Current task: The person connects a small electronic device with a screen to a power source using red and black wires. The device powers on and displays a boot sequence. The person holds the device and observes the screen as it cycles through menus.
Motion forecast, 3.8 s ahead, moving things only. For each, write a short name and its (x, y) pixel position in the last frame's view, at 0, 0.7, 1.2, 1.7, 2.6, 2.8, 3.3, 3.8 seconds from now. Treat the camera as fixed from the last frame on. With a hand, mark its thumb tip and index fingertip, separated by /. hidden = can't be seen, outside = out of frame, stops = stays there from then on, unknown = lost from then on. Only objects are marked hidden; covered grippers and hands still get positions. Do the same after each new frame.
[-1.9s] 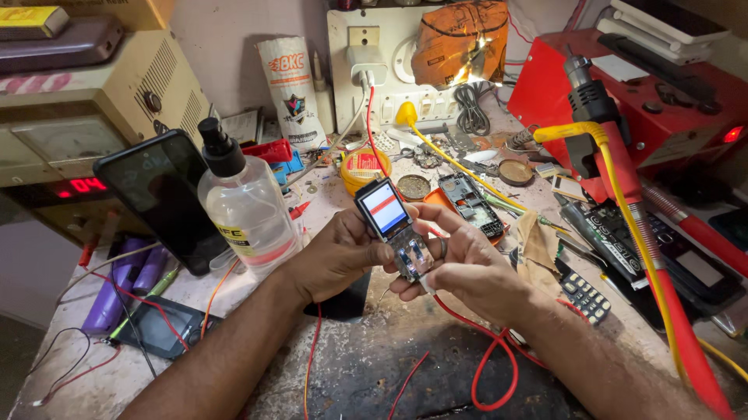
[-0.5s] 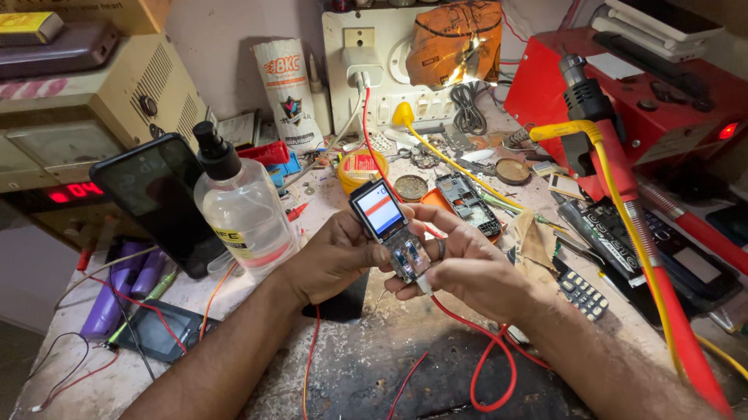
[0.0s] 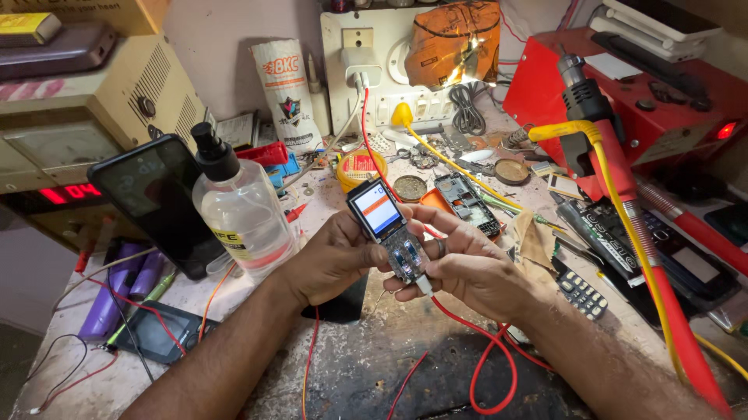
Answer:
right hand: (431, 264)/(398, 209) (431, 263)/(398, 210) (434, 266)/(397, 211) (429, 258)/(398, 211) (418, 266)/(397, 212) (417, 268)/(398, 213) (416, 283)/(398, 214) (411, 278)/(397, 217)

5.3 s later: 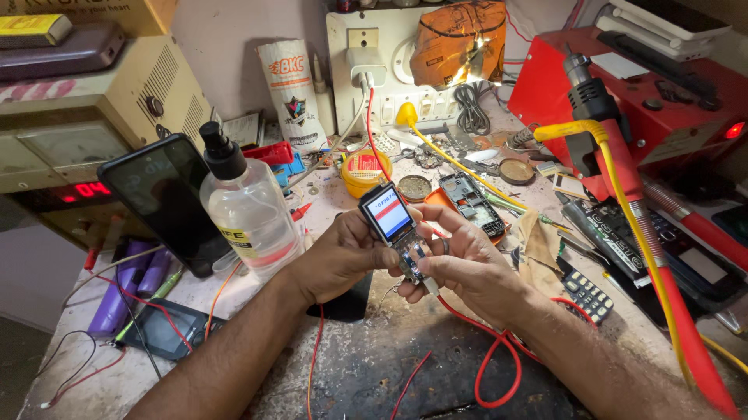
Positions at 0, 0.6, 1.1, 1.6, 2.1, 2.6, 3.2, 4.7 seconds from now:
right hand: (423, 264)/(404, 216) (431, 259)/(405, 214) (432, 254)/(405, 211) (430, 251)/(404, 215) (422, 258)/(405, 214) (415, 268)/(401, 215) stops

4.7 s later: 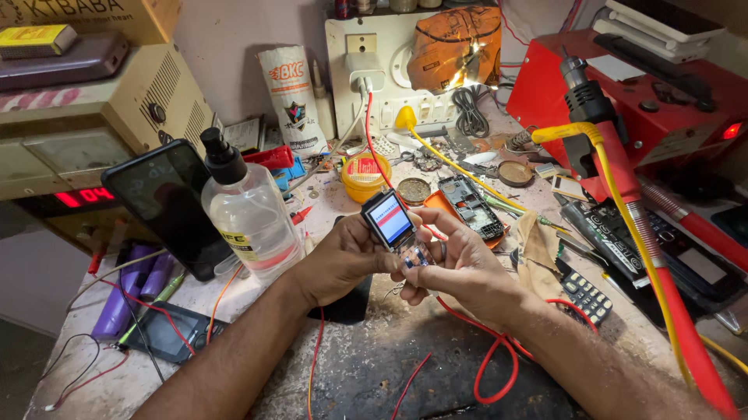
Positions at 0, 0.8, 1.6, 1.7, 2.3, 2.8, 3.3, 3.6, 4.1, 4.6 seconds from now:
right hand: (411, 272)/(398, 219) (420, 263)/(400, 217) (430, 258)/(401, 215) (430, 258)/(401, 214) (429, 249)/(398, 216) (428, 248)/(397, 219) (418, 257)/(393, 219) (431, 249)/(394, 220) (429, 245)/(395, 218) (427, 241)/(392, 221)

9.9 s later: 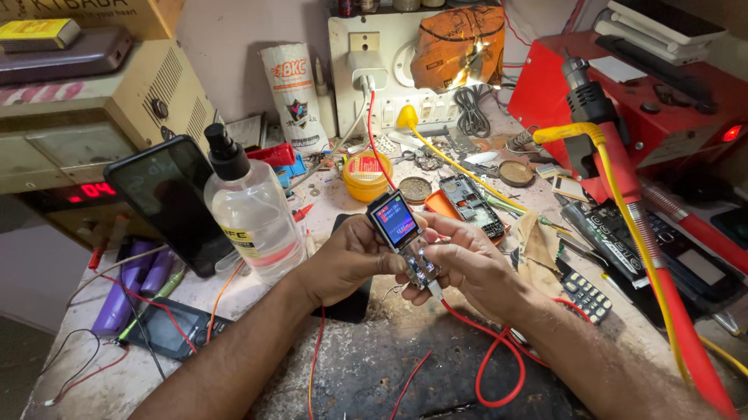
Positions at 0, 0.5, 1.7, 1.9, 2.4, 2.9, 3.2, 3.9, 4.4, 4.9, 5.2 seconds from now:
left hand: (400, 262)/(420, 228) (403, 264)/(422, 230) (403, 263)/(420, 236) (405, 264)/(419, 238) (403, 262)/(421, 237) (404, 267)/(422, 244) (405, 269)/(421, 244) (407, 264)/(424, 241) (404, 264)/(423, 233) (406, 269)/(425, 240) (408, 268)/(426, 241)

